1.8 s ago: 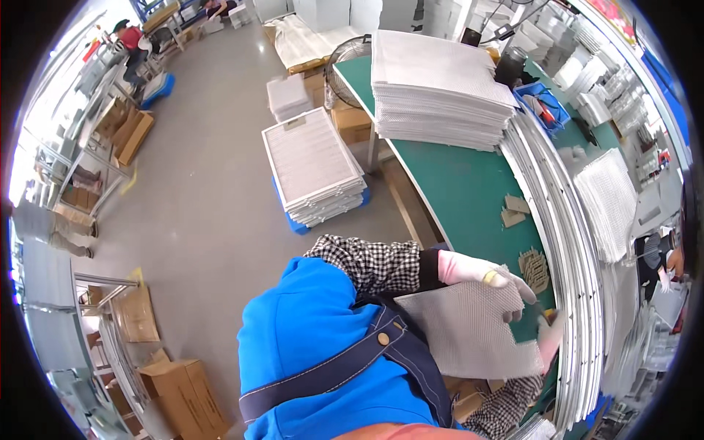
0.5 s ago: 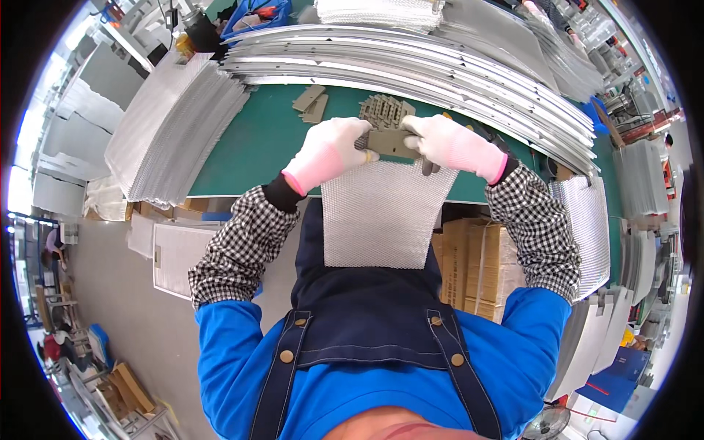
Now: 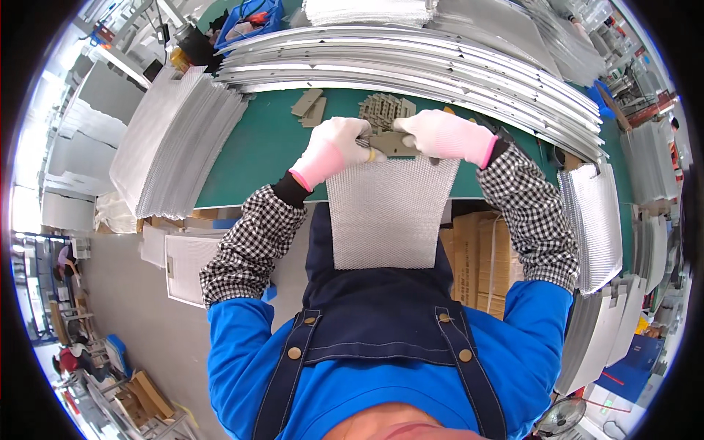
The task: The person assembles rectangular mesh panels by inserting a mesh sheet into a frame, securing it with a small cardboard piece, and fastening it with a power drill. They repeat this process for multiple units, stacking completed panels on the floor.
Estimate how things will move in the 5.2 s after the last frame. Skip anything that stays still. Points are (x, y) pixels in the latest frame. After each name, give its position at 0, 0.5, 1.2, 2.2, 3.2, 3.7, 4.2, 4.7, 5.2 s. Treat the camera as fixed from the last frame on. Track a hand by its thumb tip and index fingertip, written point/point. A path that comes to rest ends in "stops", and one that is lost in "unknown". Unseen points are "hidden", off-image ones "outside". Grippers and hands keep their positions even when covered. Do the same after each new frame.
silver mesh filter panel: (388, 213) (388, 211) (378, 200) (382, 210) (387, 207) (385, 204) (388, 203) (394, 205) (392, 198)
small olive-gray rectangular insert: (394, 144) (392, 149) (373, 145) (381, 150) (390, 145) (378, 146) (378, 143) (397, 148) (401, 155)
aluminum frame strip: hidden hidden hidden hidden hidden (463, 79) (482, 58) (491, 92) (357, 136)
left hand: (378, 154)/(363, 138) (363, 140)/(368, 129) (327, 136)/(327, 126) (331, 147)/(334, 138) (341, 137)/(345, 131) (329, 141)/(333, 134) (328, 137)/(334, 133) (335, 139)/(346, 137) (352, 147)/(350, 148)
right hand: (408, 140)/(403, 133) (422, 154)/(420, 143) (434, 105)/(429, 81) (492, 87)/(491, 79) (500, 107)/(497, 96) (487, 96)/(486, 87) (489, 61)/(485, 54) (554, 131)/(553, 121) (379, 139)/(374, 127)

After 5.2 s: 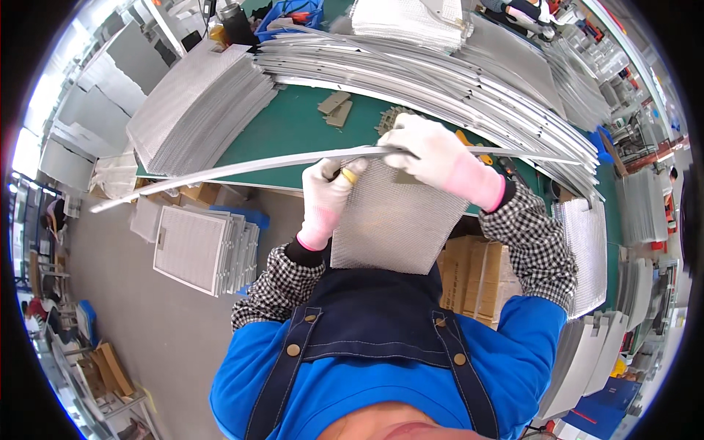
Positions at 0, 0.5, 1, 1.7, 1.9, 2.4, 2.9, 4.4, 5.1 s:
silver mesh filter panel: (394, 218) (395, 224) (399, 227) (414, 209) (397, 214) (378, 211) (376, 200) (380, 143) (427, 118)
small olive-gray rectangular insert: (408, 176) (412, 188) (417, 194) (441, 166) (414, 154) (375, 155) (361, 151) (407, 47) (478, 45)
aluminum frame strip: (368, 152) (376, 168) (404, 176) (425, 149) (410, 140) (375, 135) (364, 130) (405, 28) (485, 30)
left hand: (361, 162)/(359, 161) (377, 178)/(370, 148) (365, 185)/(357, 153) (346, 197)/(342, 175) (373, 171)/(361, 153) (336, 170)/(326, 160) (321, 165)/(312, 158) (310, 149)/(315, 145) (330, 183)/(332, 182)
right hand: (391, 159)/(387, 146) (401, 181)/(398, 163) (450, 192)/(450, 180) (492, 164)/(489, 152) (475, 139)/(479, 135) (446, 124)/(445, 118) (448, 209)/(449, 183) (470, 161)/(466, 143) (498, 173)/(493, 157)

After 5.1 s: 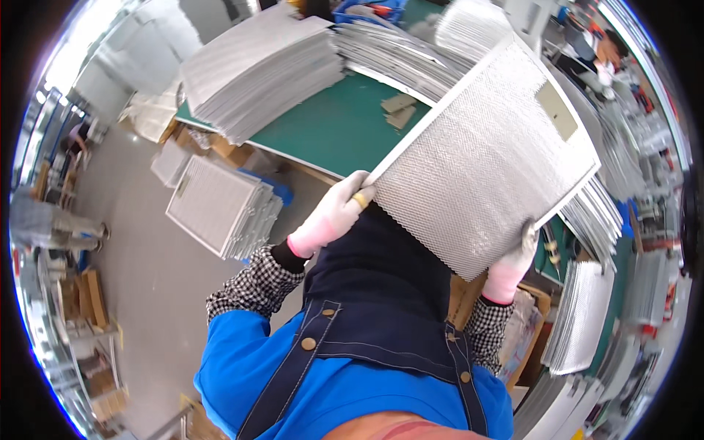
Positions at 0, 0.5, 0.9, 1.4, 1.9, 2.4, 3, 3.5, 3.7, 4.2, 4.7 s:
silver mesh filter panel: (484, 159) (542, 152) (435, 233) (397, 241) (381, 245) (410, 252) (379, 236) (500, 172) (487, 199) (433, 217) (448, 224)
small olive-gray rectangular insert: (556, 110) (654, 118) (382, 184) (316, 224) (296, 239) (324, 229) (298, 258) (474, 200) (461, 242) (432, 278) (432, 278)
aluminum frame strip: (567, 99) hidden (375, 171) (300, 224) (283, 237) (312, 235) (291, 265) (471, 203) (458, 248) (433, 285) (431, 285)
left hand: (373, 190)/(373, 190) (411, 176)/(410, 149) (376, 310)/(378, 294) (390, 179)/(390, 168) (386, 205)/(390, 194) (455, 227)/(454, 219) (400, 195)/(398, 180) (425, 92)/(419, 93) (414, 123)/(412, 122) (472, 144)/(494, 118) (427, 166)/(425, 148)
right hand: (527, 232)/(526, 215) (585, 228)/(585, 208) (484, 216)/(484, 205) (460, 212)/(460, 204) (431, 210)/(435, 209) (489, 234)/(480, 244) (454, 309)/(453, 295) (570, 215)/(572, 212) (567, 223)/(572, 203) (478, 151)/(475, 145) (510, 196)/(508, 185)

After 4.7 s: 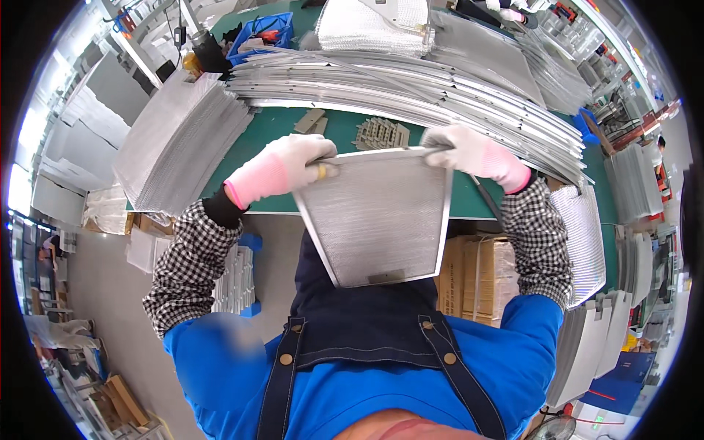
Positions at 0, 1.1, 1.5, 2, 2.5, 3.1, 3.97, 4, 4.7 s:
silver mesh filter panel: (380, 218) (406, 233) (398, 229) (385, 226) (385, 232) (386, 238) (277, 137) stops
small olive-gray rectangular insert: (385, 276) (382, 277) (379, 277) (380, 277) (380, 279) (379, 281) (218, 151) (218, 152) (216, 145)
aluminum frame strip: (387, 283) (381, 281) (378, 281) (380, 283) (379, 284) (378, 285) (207, 151) (207, 152) (206, 146)
small black-handled mallet: (484, 192) (484, 192) (484, 192) (484, 192) (484, 192) (484, 192) (453, 138) (457, 129) (416, 88)
left hand: (335, 173)/(329, 157) (387, 199)/(384, 163) (362, 184)/(363, 159) (346, 173)/(339, 157) (350, 171)/(347, 175) (346, 188)/(348, 178) (387, 123)/(365, 95) (385, 120)/(360, 92) (385, 125)/(364, 102)
right hand: (430, 164)/(427, 154) (434, 200)/(412, 180) (411, 187)/(397, 173) (366, 178)/(372, 162) (366, 184)/(376, 170) (379, 198)/(378, 175) (454, 139)/(452, 140) (448, 130)/(445, 132) (425, 103)/(402, 75)

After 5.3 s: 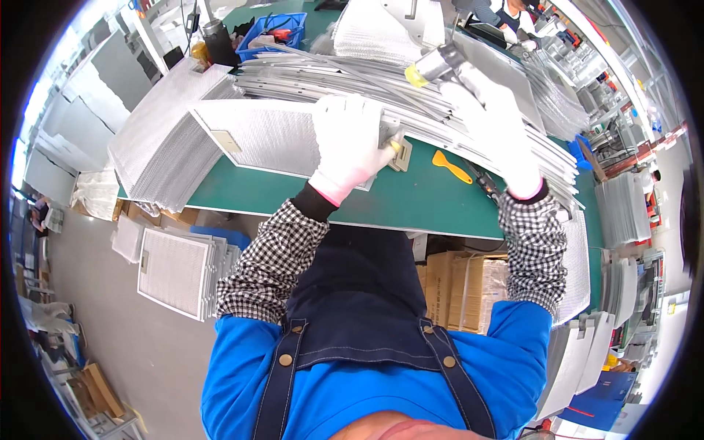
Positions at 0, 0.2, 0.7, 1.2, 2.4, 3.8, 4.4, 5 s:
silver mesh filter panel: (286, 137) (281, 142) (293, 149) (315, 137) (316, 133) (376, 214) (381, 219) (377, 234)
small olive-gray rectangular insert: (225, 141) (225, 141) (238, 135) (255, 123) (258, 118) (386, 191) (389, 192) (390, 213)
aluminum frame strip: (215, 140) (213, 141) (226, 133) (244, 119) (249, 114) (396, 177) (398, 182) (399, 204)
small black-handled mallet: (464, 79) (449, 127) (467, 183) (477, 194) stops
orange power drill with gray screw feeder: (416, 13) (416, 13) (416, 13) (415, 21) (507, 96) (472, 97) (376, 92) (351, 122)
left hand: (396, 132)/(377, 114) (394, 143)/(375, 125) (406, 166)/(392, 150) (427, 151)/(413, 136) (430, 155)/(424, 140) (333, 169)/(340, 162) (373, 189)/(381, 166) (356, 200)/(357, 174)
right hand: (445, 119)/(431, 92) (435, 142)/(422, 121) (466, 167)/(470, 147) outside (440, 37)/(446, 4) (551, 15)/outside outside (375, 70)/(383, 41)

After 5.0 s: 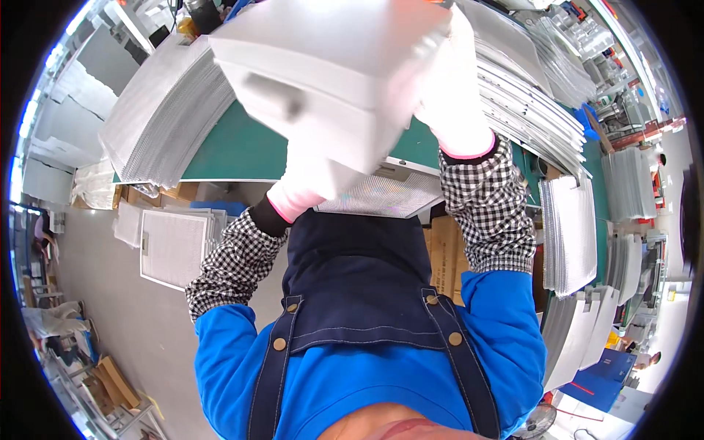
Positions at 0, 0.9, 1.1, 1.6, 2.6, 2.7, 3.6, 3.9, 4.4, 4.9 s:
silver mesh filter panel: (380, 196) (321, 116) (287, 116) (256, 115) (194, 236) (197, 230) (203, 220) stops
small olive-gray rectangular insert: (393, 173) (300, 41) (249, 41) (202, 59) (156, 237) (162, 230) hidden hidden (182, 204) (182, 204)
aluminum frame strip: (401, 164) (298, 26) (251, 25) (222, 29) (153, 234) (159, 227) stops
orange power drill with gray screw feeder: (347, 77) hidden hidden hidden hidden hidden outside outside outside hidden
notched silver mesh sheet: (141, 101) (141, 101) (141, 101) (141, 101) (141, 101) (141, 101) (168, 96) outside (400, 149) (406, 150)
thin translucent mesh sheet: hidden (538, 56) (523, 50) (518, 55) (526, 46) (527, 57) (565, 91) (551, 97) (442, 120) (412, 170)
left hand: (355, 160)/(356, 132) (241, 119)/(250, 117) (209, 124)/(217, 119) (181, 135)/(190, 129) (169, 273)/(178, 278) (168, 263)/(174, 276) (251, 27)/(240, 21) unknown
right hand: (369, 14)/outside (569, 64)/(575, 62) (533, 71)/(546, 77) (540, 82)/(552, 88) (537, 78)/(547, 83) (536, 91)/(547, 96) (590, 131)/(587, 120) (570, 146)/(568, 136) (486, 153)/(484, 145) (457, 185)/(452, 173)

